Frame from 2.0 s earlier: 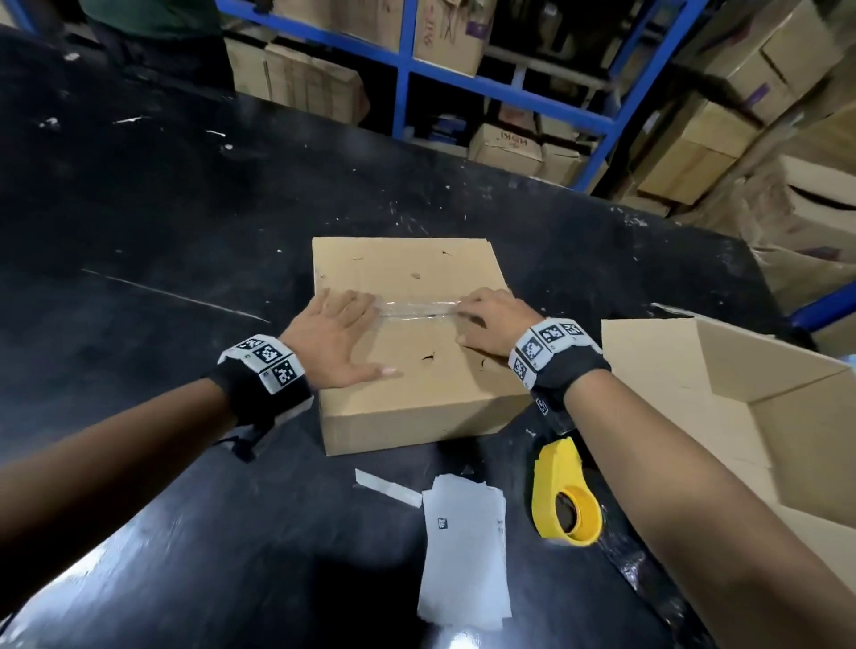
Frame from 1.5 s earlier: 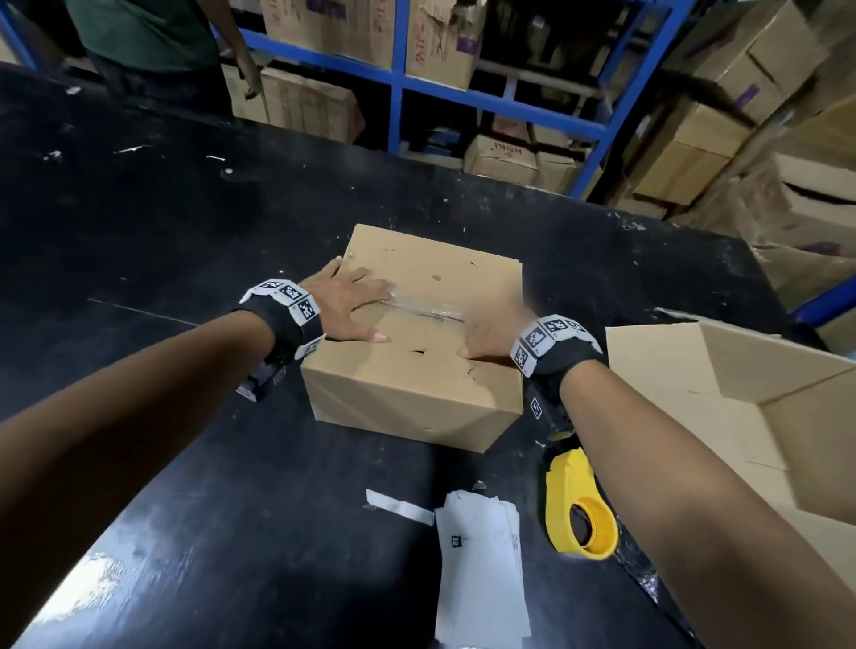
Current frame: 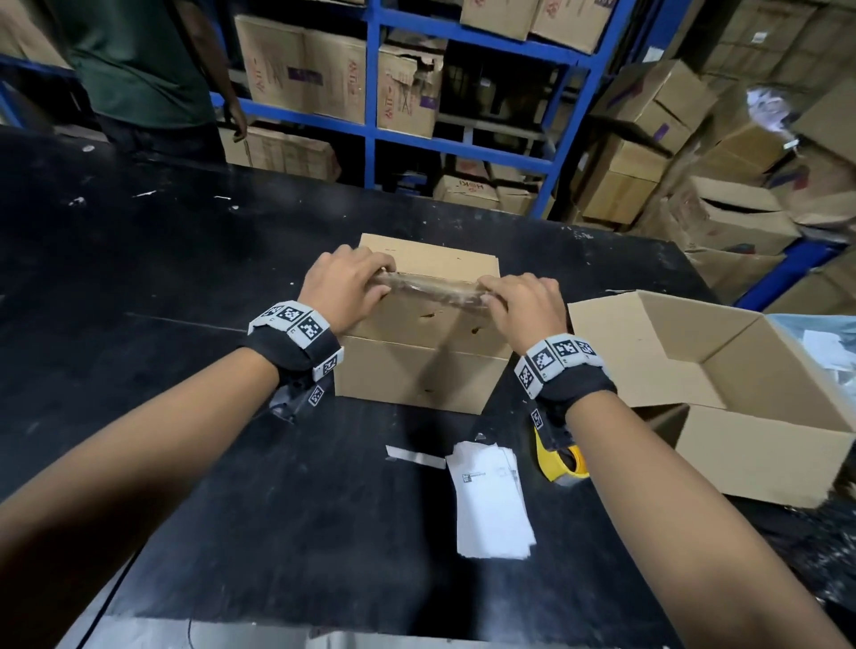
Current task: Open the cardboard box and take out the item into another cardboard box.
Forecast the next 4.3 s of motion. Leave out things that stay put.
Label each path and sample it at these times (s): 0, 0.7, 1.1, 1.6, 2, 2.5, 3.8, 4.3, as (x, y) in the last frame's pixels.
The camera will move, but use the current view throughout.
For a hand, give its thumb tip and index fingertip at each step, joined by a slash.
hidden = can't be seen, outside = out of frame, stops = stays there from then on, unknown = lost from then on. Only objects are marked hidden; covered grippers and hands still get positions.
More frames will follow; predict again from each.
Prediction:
worn cardboard box with tape remnants: (423, 325) (427, 342) (416, 325) (418, 321) (425, 305) (429, 288) (401, 304) (434, 318)
left hand: (387, 289)/(386, 271) (379, 427)/(384, 368) (378, 329)/(372, 330) (400, 335)/(412, 318) (414, 338)/(422, 328) (427, 298)/(425, 285) (390, 330)/(370, 307) (406, 340)/(364, 309)
right hand: (488, 293)/(481, 286) (463, 390)/(460, 361) (449, 364)/(452, 350) (466, 287)/(461, 285) (488, 230)/(488, 230) (470, 275)/(465, 259) (465, 290)/(451, 276) (534, 329)/(541, 307)

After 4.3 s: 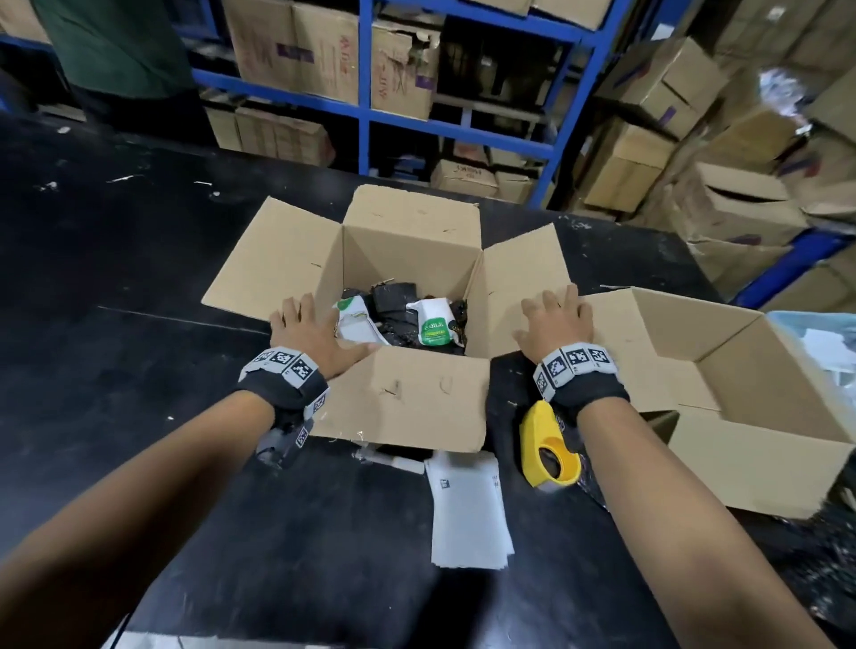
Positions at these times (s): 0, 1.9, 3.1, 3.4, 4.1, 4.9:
white and green pouch: (357, 322) (352, 303) (368, 225) (414, 216) (676, 305) (651, 327)
white and green pouch: (433, 322) (423, 309) (443, 249) (500, 245) (757, 334) (703, 348)
left hand: (378, 342)/(338, 307) (373, 327)/(367, 314) (389, 258)/(381, 240) (429, 255)/(424, 229) (682, 336)/(666, 310) (660, 351)/(646, 340)
right hand: (517, 330)/(526, 306) (420, 324)/(436, 304) (439, 243)/(452, 245) (495, 249)/(506, 243) (751, 337)/(759, 329) (710, 355)/(701, 336)

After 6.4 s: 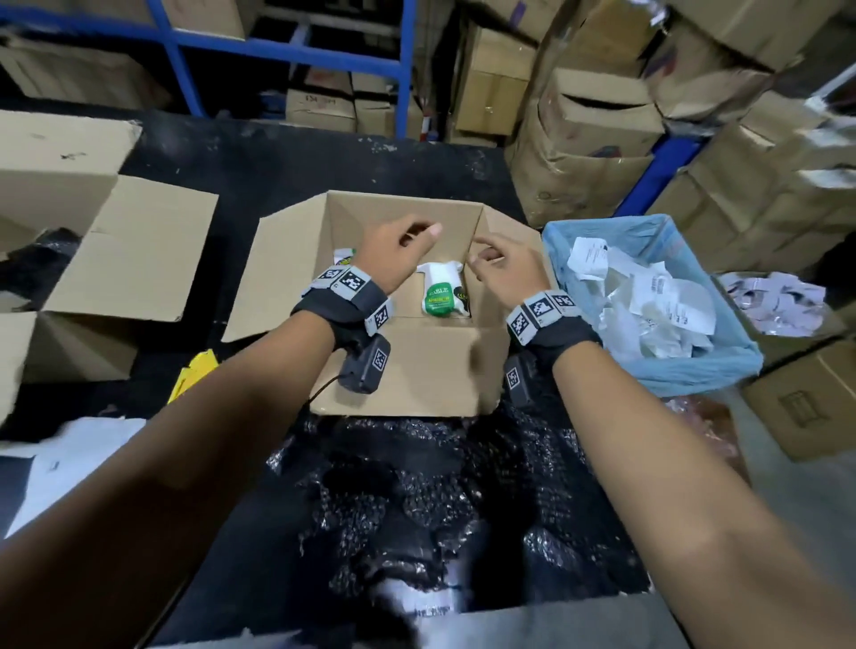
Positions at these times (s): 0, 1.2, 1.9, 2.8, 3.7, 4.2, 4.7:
large bunch of black bubble wrap: (435, 515) (417, 495) (389, 501) (378, 320) (405, 261) (403, 306) (418, 309)
left hand: (435, 230)/(434, 231) (402, 547)/(382, 476) (346, 524)/(329, 481) (322, 323)/(303, 276) (400, 232)/(376, 222) (399, 236)/(378, 233) (401, 282)/(401, 273)
right hand: (472, 259)/(471, 241) (442, 495)/(449, 444) (437, 495)/(439, 446) (432, 303)/(445, 240) (413, 227)/(423, 211) (427, 237)/(430, 237) (456, 277)/(453, 266)

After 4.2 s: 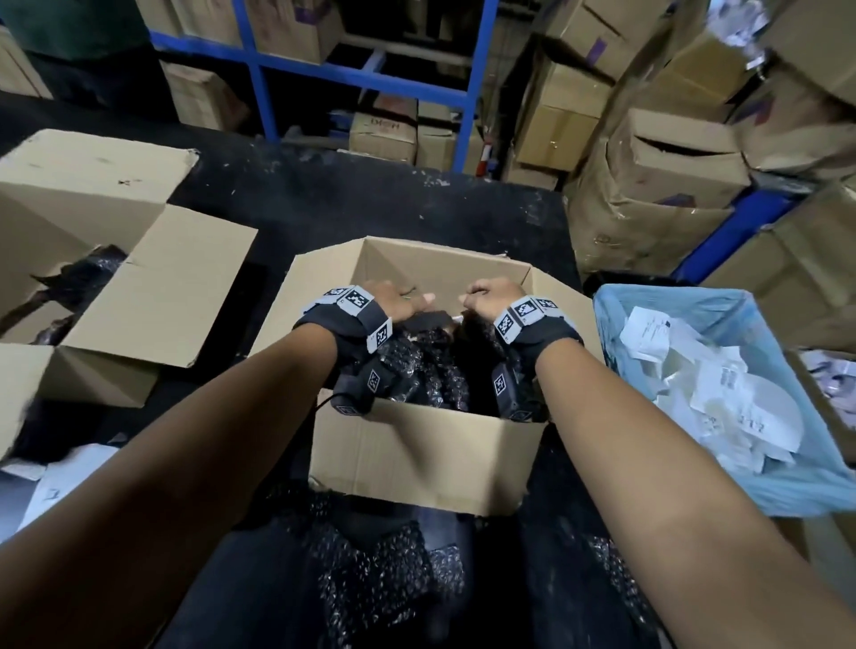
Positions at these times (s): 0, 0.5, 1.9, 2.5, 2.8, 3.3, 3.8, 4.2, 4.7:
small bunch of black bubble wrap scraps: (388, 573) (388, 573) (388, 573) (424, 551) (431, 567) (440, 582) (440, 600) (431, 456) (431, 254)
left hand: (431, 296)/(411, 286) (417, 373)/(422, 353) (391, 603)/(376, 506) (377, 606)/(373, 582) (381, 612)/(385, 562) (417, 624)/(412, 604) (390, 632)/(399, 614) (387, 489)/(382, 477) (402, 272)/(390, 257)
right hand: (462, 298)/(467, 296) (485, 360)/(484, 345) (529, 603)/(552, 529) (499, 568)/(487, 560) (497, 588)/(488, 568) (496, 592)/(493, 565) (500, 585)/(498, 566) (493, 445)/(492, 425) (483, 254)/(483, 241)

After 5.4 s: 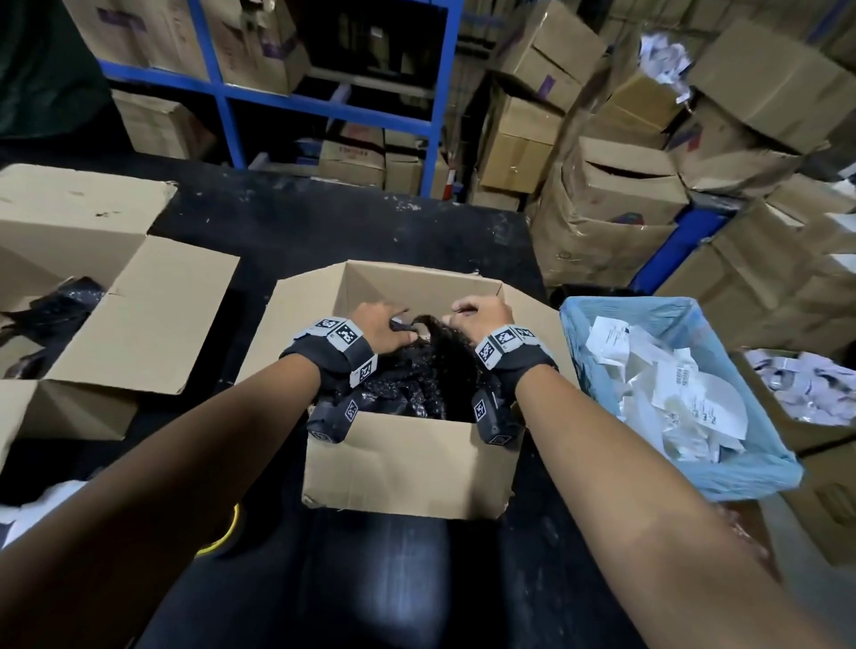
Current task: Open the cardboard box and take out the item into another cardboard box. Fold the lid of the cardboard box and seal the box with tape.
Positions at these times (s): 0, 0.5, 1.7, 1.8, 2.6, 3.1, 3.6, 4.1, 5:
plain cardboard box: (412, 395) (412, 395) (415, 393) (415, 390) (426, 397) (435, 414) (430, 417) (429, 388) (443, 401)
small bunch of black bubble wrap scraps: (431, 341) (451, 363) (451, 363) (451, 363) hidden hidden hidden hidden hidden
black bubble wrap strip: hidden hidden hidden hidden hidden (502, 547) (509, 450) (487, 388) (486, 361)
left hand: (415, 332)/(407, 305) (372, 330)/(362, 296) (296, 373)/(253, 356) (290, 376)/(246, 348) (362, 426)/(357, 402) (346, 457)/(338, 430) (321, 398)/(322, 354) (355, 349)/(339, 299) (405, 358)/(400, 344)
right hand: (446, 319)/(451, 312) (496, 312)/(488, 293) (538, 395)/(573, 403) (542, 402)/(585, 407) (495, 438)/(487, 414) (509, 495)/(506, 446) (544, 401)/(536, 376) (532, 338)/(527, 329) (574, 302)/(568, 297)

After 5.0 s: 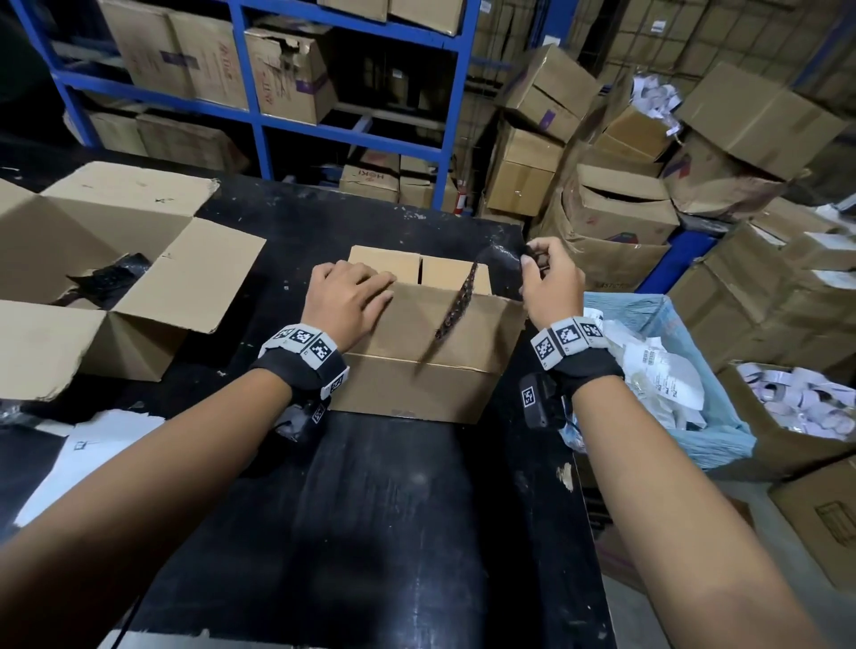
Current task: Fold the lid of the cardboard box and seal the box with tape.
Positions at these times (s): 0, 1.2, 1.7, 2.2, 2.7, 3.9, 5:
plain cardboard box: (421, 335) (404, 346) (392, 343) (404, 343) (412, 352) (415, 332) (422, 342)
black bubble wrap strip: (457, 305) (443, 298) (378, 282) hidden hidden hidden hidden
left hand: (391, 294)/(389, 287) (416, 347)/(410, 337) (341, 284)/(345, 254) (379, 318)/(390, 292) (349, 401)/(348, 354) (370, 334)/(367, 317) (357, 292)/(344, 271)
right hand: (527, 257)/(522, 253) (463, 288)/(462, 283) (403, 271)/(401, 268) (429, 322)/(427, 319) (465, 405)/(465, 373) (456, 349)/(473, 314) (473, 313)/(486, 306)

